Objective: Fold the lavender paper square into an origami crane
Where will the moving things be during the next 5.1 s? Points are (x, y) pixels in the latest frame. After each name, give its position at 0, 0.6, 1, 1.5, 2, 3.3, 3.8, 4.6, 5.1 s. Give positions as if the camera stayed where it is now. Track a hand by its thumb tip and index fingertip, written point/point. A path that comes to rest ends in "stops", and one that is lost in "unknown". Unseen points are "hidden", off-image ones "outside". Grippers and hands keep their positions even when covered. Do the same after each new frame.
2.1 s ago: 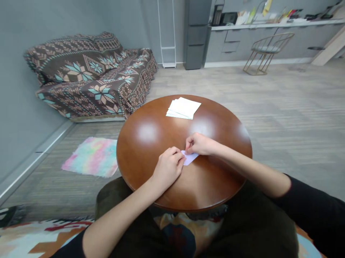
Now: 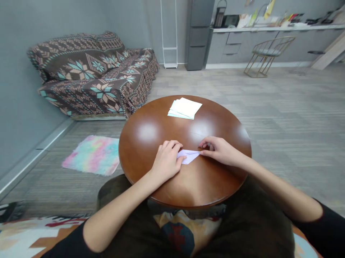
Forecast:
lavender folded origami paper: (187, 156) (187, 155) (193, 156) (193, 158) (194, 146) (187, 154) (192, 135) (183, 135) (183, 135)
left hand: (184, 157)/(184, 150) (187, 160)/(185, 153) (199, 157)/(193, 153) (198, 150)/(194, 155) (192, 142)/(190, 146) (194, 151)/(196, 148) (191, 144)/(179, 127) (190, 143)/(189, 137) (190, 144)/(189, 137)
right hand: (200, 152)/(200, 149) (198, 158)/(199, 158) (196, 142)/(198, 142) (197, 135)/(201, 144) (192, 146)/(194, 150) (199, 142)/(201, 136) (208, 132)/(213, 131) (200, 142)/(201, 138) (206, 140)/(202, 139)

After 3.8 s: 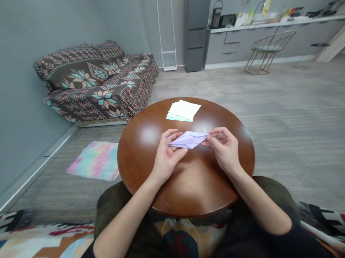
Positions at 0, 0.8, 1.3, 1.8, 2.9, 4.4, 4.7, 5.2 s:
lavender folded origami paper: (189, 140) (180, 140) (180, 140) (181, 140) (183, 144) stops
left hand: (188, 150)/(176, 131) (187, 148)/(187, 141) (187, 149)/(187, 141) (188, 150)/(187, 142) (184, 148)/(185, 149) (190, 150)/(188, 151) stops
right hand: (206, 136)/(211, 134) (197, 147)/(199, 143) (204, 145)/(200, 143) (200, 148)/(199, 147) (193, 155)/(190, 154) (193, 153)/(199, 154) stops

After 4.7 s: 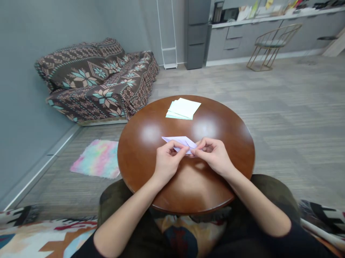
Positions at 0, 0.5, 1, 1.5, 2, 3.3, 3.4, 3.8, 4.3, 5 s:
lavender folded origami paper: (183, 143) (183, 143) (183, 141) (188, 154) (182, 165) (189, 152) (193, 154) (201, 157) (197, 158) (184, 159)
left hand: (188, 147)/(186, 151) (190, 148)/(187, 150) (189, 146)/(180, 143) (192, 151)/(190, 146) (193, 162)/(189, 163) (200, 149)/(194, 148) (202, 147)/(196, 145) (201, 143)/(197, 144) (199, 142)/(196, 144) (195, 160)/(195, 160)
right hand: (190, 151)/(199, 154) (191, 151)/(199, 152) (188, 147)/(199, 144) (195, 152)/(202, 138) (194, 157)/(198, 157) (198, 146)/(202, 142) (198, 143)/(201, 145) (198, 144)/(198, 148) (194, 148)/(195, 152) (198, 156)/(199, 157)

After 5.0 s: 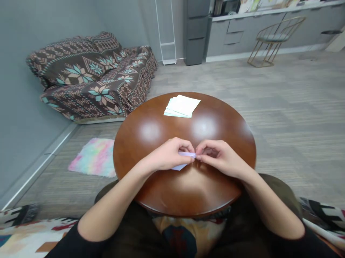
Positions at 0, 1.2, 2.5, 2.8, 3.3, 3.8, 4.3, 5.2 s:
lavender folded origami paper: (182, 161) (179, 168) (182, 166) (182, 167) (191, 165) (204, 161) (204, 163) (207, 165)
left hand: (193, 161)/(193, 161) (193, 164)/(192, 166) (200, 156)/(195, 156) (201, 157)/(196, 157) (200, 148)/(197, 150) (195, 145)/(193, 147) (194, 145)/(191, 147) (201, 151)/(196, 151)
right hand: (197, 157)/(198, 158) (197, 162)/(197, 164) (197, 152)/(200, 153) (197, 153)/(200, 154) (198, 151)/(200, 152) (196, 152)/(195, 153) (196, 152)/(197, 155) (197, 152)/(198, 154)

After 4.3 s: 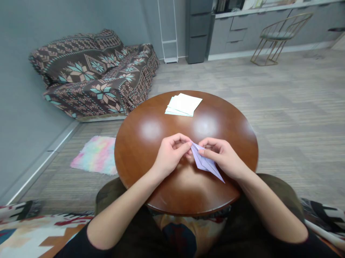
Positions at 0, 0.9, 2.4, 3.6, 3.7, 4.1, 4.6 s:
left hand: (196, 144)/(193, 146) (203, 149)/(198, 149) (196, 145)/(193, 147) stops

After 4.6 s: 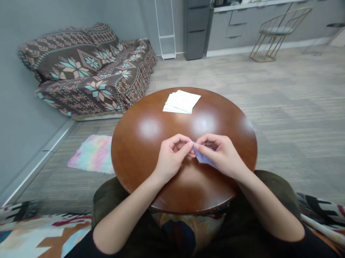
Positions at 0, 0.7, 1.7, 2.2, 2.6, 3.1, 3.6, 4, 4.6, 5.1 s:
lavender folded origami paper: (204, 156) (205, 156) (196, 150) (189, 147) (193, 157) (188, 150) (190, 161) (190, 161) (188, 160) (190, 154)
left hand: (197, 143)/(193, 147) (194, 143)/(193, 144) (186, 137)/(184, 140) (184, 137)/(181, 144) (192, 143)/(187, 148) (194, 145)/(191, 148) (196, 158)/(194, 160) (197, 157)/(194, 159) (196, 157)/(191, 159) (195, 153)/(189, 158)
right hand: (194, 146)/(195, 152) (193, 145)/(196, 149) (192, 145)/(194, 150) (195, 148)/(197, 152) (191, 150)/(194, 154) (191, 151)/(196, 155) (195, 145)/(197, 147) (197, 142)/(199, 145) (192, 147)/(195, 151) (195, 143)/(198, 148)

